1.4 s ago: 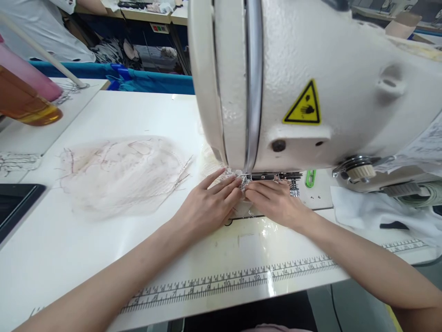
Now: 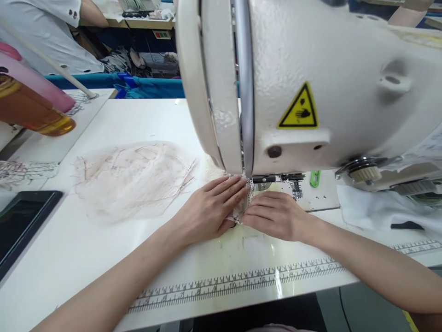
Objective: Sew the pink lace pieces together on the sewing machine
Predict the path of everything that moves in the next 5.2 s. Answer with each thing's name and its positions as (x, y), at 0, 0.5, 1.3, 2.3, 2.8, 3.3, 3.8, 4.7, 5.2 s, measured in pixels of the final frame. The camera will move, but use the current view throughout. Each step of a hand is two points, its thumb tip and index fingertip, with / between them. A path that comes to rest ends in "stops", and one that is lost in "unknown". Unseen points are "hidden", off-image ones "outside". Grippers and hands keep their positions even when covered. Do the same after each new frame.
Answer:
pink lace piece: (242, 198) (244, 200) (247, 202) (234, 181) (236, 180) (224, 174) (221, 171) (219, 169) (215, 167)
left hand: (237, 213)/(251, 188) (237, 211)/(251, 188) (242, 212)/(253, 188) (240, 202)/(243, 195) (240, 202)/(244, 192) (241, 204)/(251, 188) (242, 201)/(250, 185) (241, 201)/(248, 184) (242, 200)/(247, 182)
right hand: (248, 215)/(247, 221) (254, 210)/(250, 217) (265, 198)/(262, 203) (256, 202)/(249, 206) (261, 195)/(252, 200) (264, 190)/(251, 194) (264, 184)/(253, 184) (258, 199)/(254, 190) (256, 196)/(253, 184)

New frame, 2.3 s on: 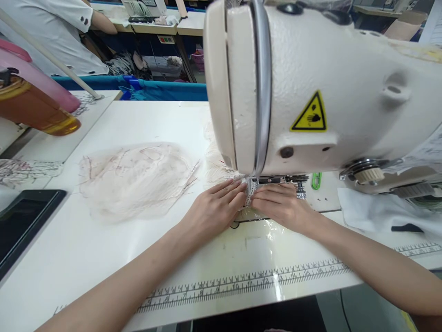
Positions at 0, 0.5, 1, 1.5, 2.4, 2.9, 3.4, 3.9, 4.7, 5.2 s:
pink lace piece: (238, 182) (241, 181) (229, 174) (225, 172) (224, 169) (220, 168) (219, 170) (220, 166) (214, 168) (214, 168)
pink lace piece: (137, 180) (137, 180) (137, 180) (137, 180) (137, 180) (137, 180) (137, 180) (137, 180) (188, 226) (230, 263)
left hand: (244, 203)/(246, 196) (243, 202)/(247, 193) (244, 205)/(254, 189) (245, 201)/(253, 187) (244, 202)/(251, 185) (245, 201)/(250, 183) (246, 200)/(250, 182) (221, 186)/(221, 183) unknown
right hand: (259, 203)/(252, 207) (264, 196)/(254, 201) (266, 191)/(254, 195) (267, 185)/(256, 185) (261, 200)/(257, 191) (259, 197)/(256, 185) (261, 195)/(258, 183) (266, 191)/(266, 186) (266, 190)/(264, 186) (272, 183)/(268, 187)

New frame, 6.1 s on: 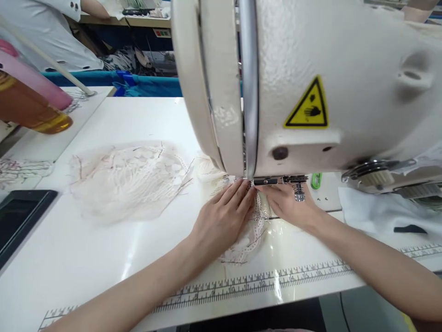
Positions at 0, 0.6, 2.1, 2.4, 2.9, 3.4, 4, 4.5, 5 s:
pink lace piece: (247, 229) (248, 227) (241, 206) (244, 202) (241, 206) (243, 205) (240, 204) (244, 204) (245, 203)
left hand: (252, 207)/(255, 189) (253, 207)/(256, 188) (236, 236)/(233, 231) (247, 228)/(234, 237) (240, 226)/(233, 238) (242, 224)/(246, 229) (241, 220)/(245, 224) (243, 226)/(251, 212) (242, 221)/(255, 208)
right hand: (270, 194)/(254, 186) (265, 191)/(251, 182) (259, 222)/(258, 222) (262, 221)/(259, 221) (259, 222)/(253, 222) (260, 234)/(254, 220) (259, 221)/(257, 222) (262, 216)/(256, 217) (265, 210)/(257, 211)

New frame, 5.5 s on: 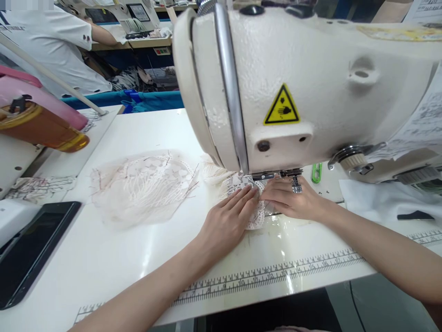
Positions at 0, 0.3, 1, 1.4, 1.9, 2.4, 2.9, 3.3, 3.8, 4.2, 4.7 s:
pink lace piece: (250, 198) (248, 197) (242, 193) (243, 192) (238, 187) (233, 184) (234, 181) (232, 179) (229, 179) stops
left hand: (247, 213)/(260, 200) (245, 214)/(258, 206) (241, 210)/(247, 199) (243, 209)/(251, 188) (248, 209)/(255, 189) (249, 205)/(255, 186) (241, 203)/(249, 195) (242, 203)/(247, 193) (245, 206)/(251, 187) (250, 206)/(254, 187) (248, 206)/(258, 191)
right hand: (268, 198)/(259, 197) (267, 202)/(258, 202) (259, 202)/(251, 206) (261, 197)/(253, 202) (267, 190)/(259, 192) (265, 187)/(259, 190) (267, 191)/(253, 194) (263, 195)/(253, 201) (264, 194)/(253, 199) (267, 190)/(260, 191) (268, 186)/(257, 189)

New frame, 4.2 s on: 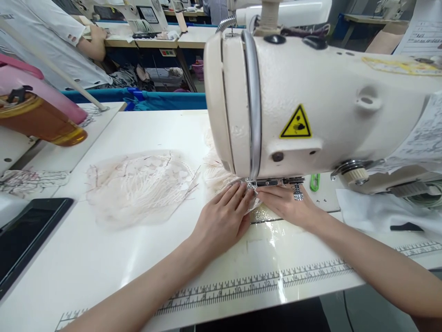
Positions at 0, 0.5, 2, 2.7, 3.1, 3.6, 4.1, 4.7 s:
pink lace piece: (229, 182) (229, 183) (224, 177) (223, 176) (222, 173) stops
left hand: (250, 211)/(255, 192) (248, 211)/(258, 196) (240, 205)/(246, 191) (250, 207)/(251, 189) (251, 206)/(251, 188) (252, 208)/(255, 191) (250, 205)/(252, 190) (250, 205)/(251, 188)
right hand: (267, 196)/(260, 196) (269, 193)/(258, 194) (266, 198)/(251, 202) (269, 192)/(257, 193) (264, 189)/(252, 191) (261, 203)/(259, 196) (257, 204)/(254, 190) (262, 196)/(259, 190)

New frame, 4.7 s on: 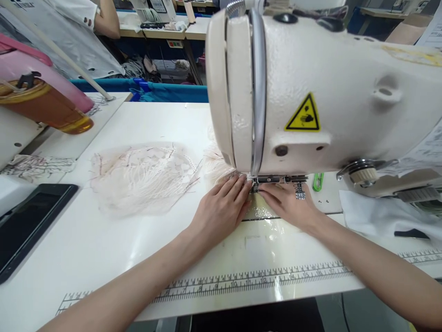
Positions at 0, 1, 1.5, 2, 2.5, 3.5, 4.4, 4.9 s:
pink lace piece: (220, 167) (223, 156) (230, 169) (230, 169) (230, 169) (230, 169) hidden hidden
pink lace piece: (144, 178) (144, 178) (217, 219) (234, 225) (236, 229) (247, 234) (243, 219) (241, 215)
left hand: (250, 201)/(252, 185) (209, 158)/(210, 145) (240, 278)/(252, 250) (205, 182)/(201, 188) (215, 199)/(211, 189) (254, 215)/(260, 195) (249, 203)/(257, 186) (249, 204)/(258, 185)
right hand: (262, 193)/(260, 187) (267, 193)/(267, 194) (267, 190)/(265, 189) (258, 219)/(253, 206) (258, 224)/(262, 213) (276, 196)/(264, 199) (274, 195)/(256, 194) (271, 192)/(261, 194)

